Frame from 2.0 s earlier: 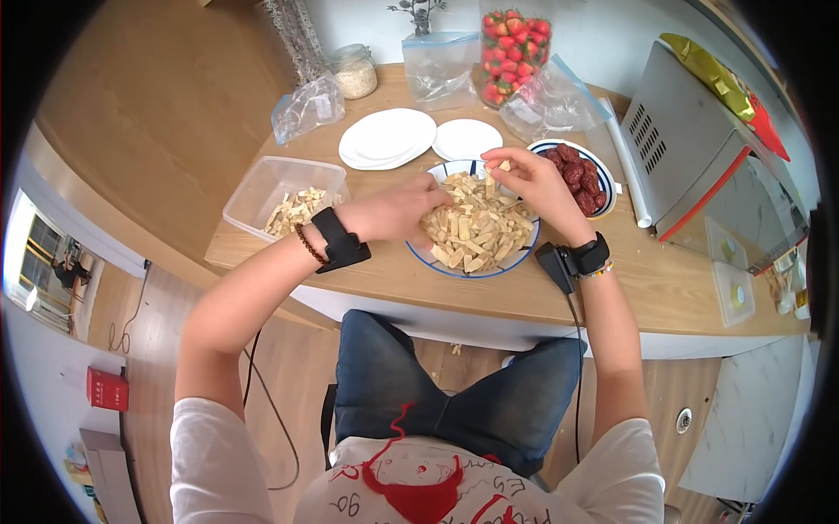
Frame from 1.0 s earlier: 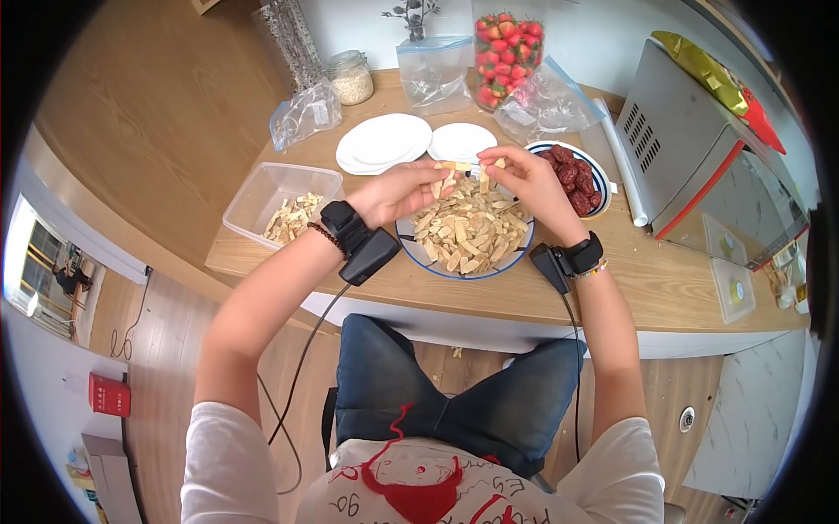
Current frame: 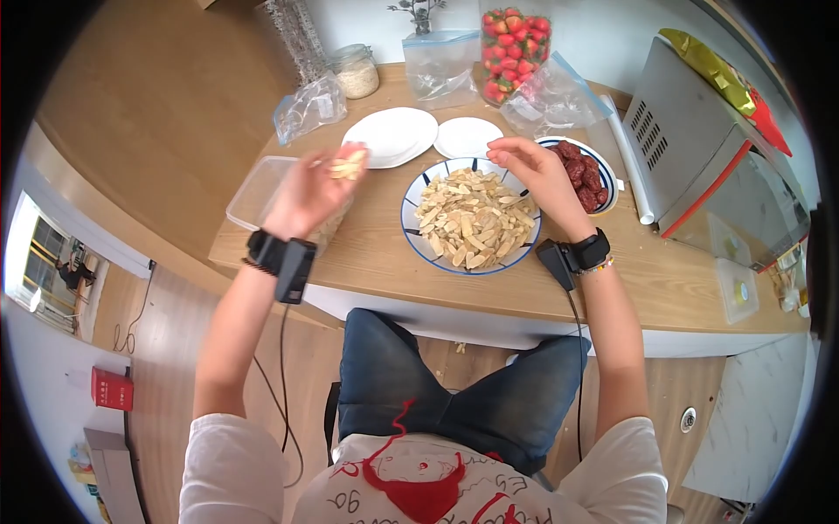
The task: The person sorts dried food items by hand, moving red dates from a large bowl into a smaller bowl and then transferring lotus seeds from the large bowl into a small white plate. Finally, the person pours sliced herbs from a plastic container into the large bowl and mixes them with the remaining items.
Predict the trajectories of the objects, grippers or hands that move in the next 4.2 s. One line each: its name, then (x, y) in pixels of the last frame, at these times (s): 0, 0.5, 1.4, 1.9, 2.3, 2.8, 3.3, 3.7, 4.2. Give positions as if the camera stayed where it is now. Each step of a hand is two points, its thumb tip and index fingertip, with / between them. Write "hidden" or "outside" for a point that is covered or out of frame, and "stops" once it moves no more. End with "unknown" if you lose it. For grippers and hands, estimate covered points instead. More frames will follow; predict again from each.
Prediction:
handful of pale herb slices: hidden hidden (469, 220) (488, 183) (463, 147) (268, 201) hidden hidden hidden
handful of pale herb slices: hidden hidden hidden hidden hidden hidden hidden (419, 216) (469, 169)
left hand: (328, 151)/(354, 146) (249, 167)/(268, 157) (387, 133)/(400, 124) (379, 136)/(395, 127) (371, 138)/(384, 130) (369, 141)/(376, 154) (381, 137)/(381, 148) stops
right hand: (501, 158)/(492, 149) (504, 155)/(491, 151) (474, 234)/(461, 216) (490, 174)/(486, 169) (464, 133)/(463, 129) (267, 165)/(272, 142) (422, 183)/(422, 164) (423, 231)/(413, 209) (467, 174)/(469, 173)

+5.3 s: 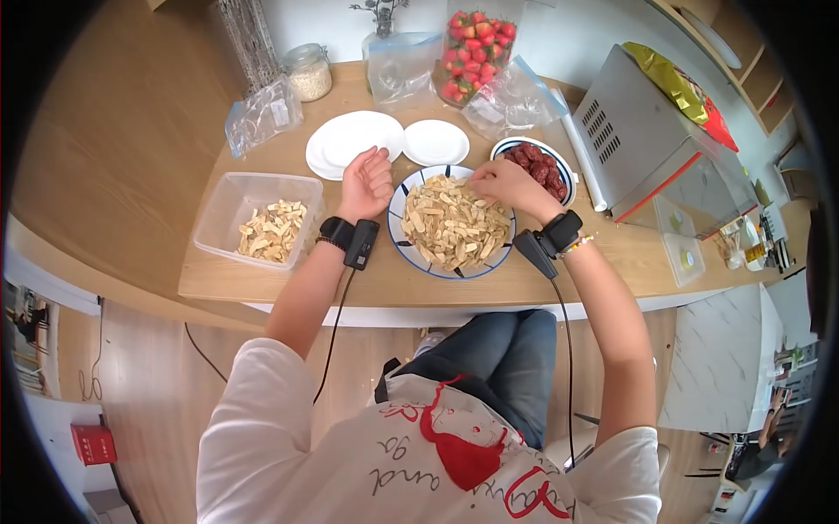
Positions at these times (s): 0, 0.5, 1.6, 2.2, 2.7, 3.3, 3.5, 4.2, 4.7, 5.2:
handful of pale herb slices: hidden hidden (468, 176) (488, 183) (467, 174) hidden hidden hidden hidden hidden
right hand: (473, 186)/(476, 189) (451, 198)/(458, 176) (468, 171)/(458, 176) (481, 169)/(480, 178) (472, 158)/(449, 161) (282, 152)/(286, 175) (345, 138)/(335, 161) (416, 230)/(419, 193) (442, 192)/(442, 188) (491, 222)/(473, 190)

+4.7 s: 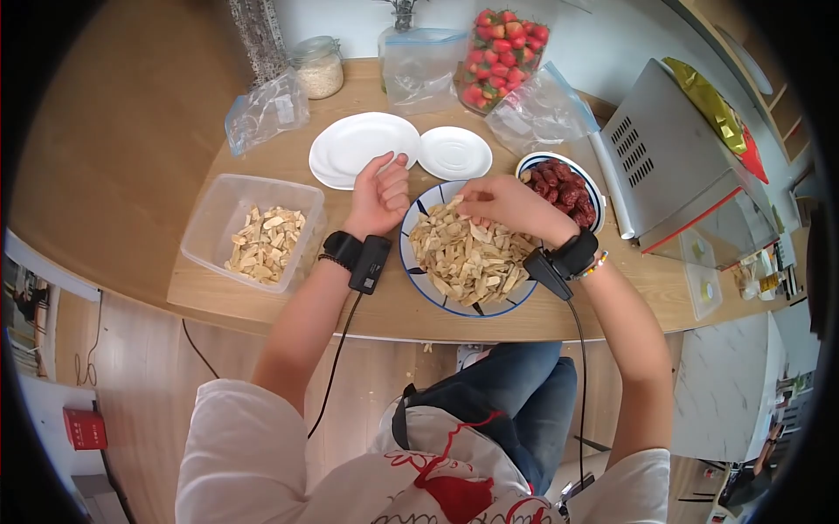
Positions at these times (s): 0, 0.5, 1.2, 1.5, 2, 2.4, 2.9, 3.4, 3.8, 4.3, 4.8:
handful of pale herb slices: hidden hidden (506, 213) (496, 219) (502, 214) (491, 202) (484, 200) hidden hidden hidden hidden
left hand: (391, 154)/(399, 158) (389, 153)/(398, 158) (389, 152)/(402, 160) (387, 151)/(402, 160) (381, 148)/(402, 161) (381, 149)/(402, 162) (382, 149)/(404, 162) (385, 153)/(394, 166) (385, 168)/(395, 179) (386, 161)/(393, 171) (387, 161)/(397, 168)
right hand: (462, 213)/(461, 208) (516, 252)/(497, 212) (507, 224)/(504, 217) (502, 220)/(490, 217) (514, 202)/(496, 207) (487, 182)/(483, 200) (493, 173)/(455, 176) (421, 152)/(407, 159) (257, 147)/(263, 166) (442, 247)/(435, 225) (444, 250)/(431, 231)

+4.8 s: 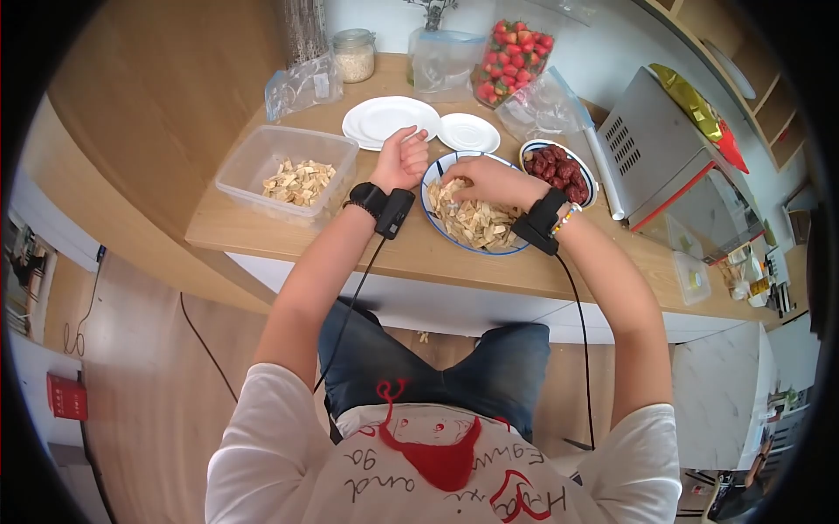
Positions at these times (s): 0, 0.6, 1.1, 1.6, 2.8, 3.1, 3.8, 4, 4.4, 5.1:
handful of pale herb slices: hidden (481, 171) (497, 164) (494, 169) (492, 166) (500, 169) (400, 146) (368, 141) (304, 134) hidden
right hand: (459, 199)/(448, 184) (481, 170)/(476, 170) (504, 154)/(497, 158) (499, 149)/(476, 154) (494, 153)/(482, 159) (495, 152)/(483, 160) (488, 149)/(479, 152) (461, 120)/(457, 129) (291, 95)/(296, 128) (466, 176)/(457, 155)

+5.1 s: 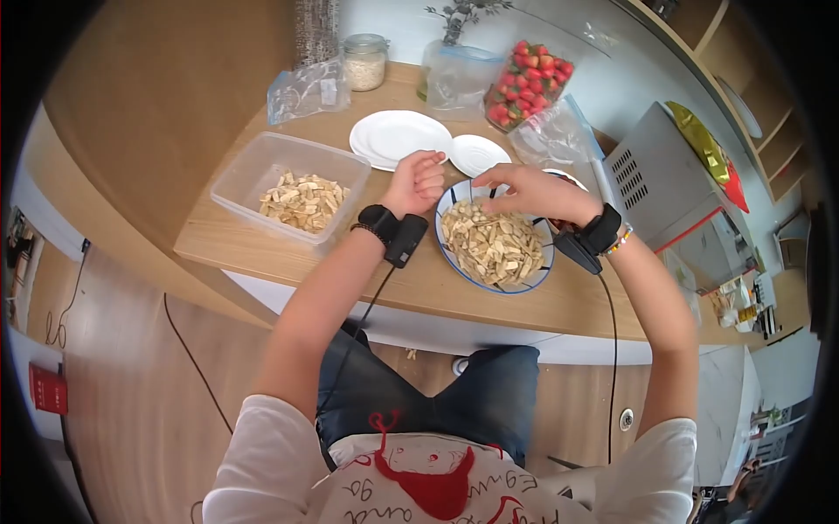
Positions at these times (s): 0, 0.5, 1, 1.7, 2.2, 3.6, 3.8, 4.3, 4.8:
handful of pale herb slices: hidden hidden (519, 212) (516, 237) (529, 205) (466, 174) (399, 144) (281, 164) hidden
right hand: (488, 211)/(477, 186) (515, 242)/(510, 223) (525, 209)/(518, 213) (518, 246)/(508, 234) (528, 192)/(518, 189) (549, 185)/(532, 184) stops

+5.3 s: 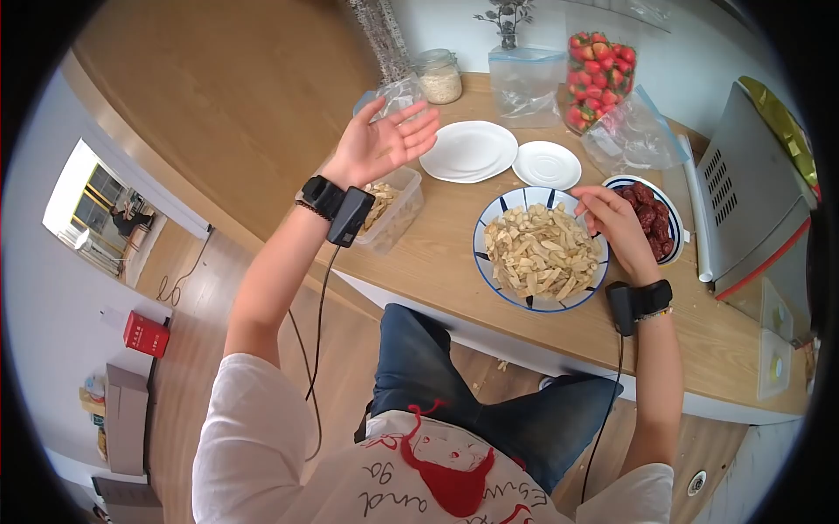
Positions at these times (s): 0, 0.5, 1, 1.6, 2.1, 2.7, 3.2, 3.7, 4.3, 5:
pinch of pale herb slices: hidden hidden hidden (525, 208) (424, 158) hidden hidden hidden hidden hidden
handful of pale herb slices: hidden hidden hidden hidden hidden hidden hidden (530, 212) (545, 214) (513, 202)
left hand: (387, 101)/(427, 106) (363, 140)/(381, 133) (507, 243)/(538, 221) (521, 212)/(527, 205) (415, 146)/(422, 140) (427, 181)/(441, 175) (529, 262)/(544, 246) (522, 217)/(528, 217) (536, 197)/(554, 208) (502, 184)/(529, 190)
right hand: (588, 198)/(574, 195) (588, 200)/(573, 198) (592, 198)/(577, 196) (594, 201)/(578, 199) (591, 199)/(576, 197) (575, 216)/(568, 214) (557, 267)/(547, 235) (558, 257)/(552, 243) (581, 204)/(576, 197) (585, 192)/(567, 194)

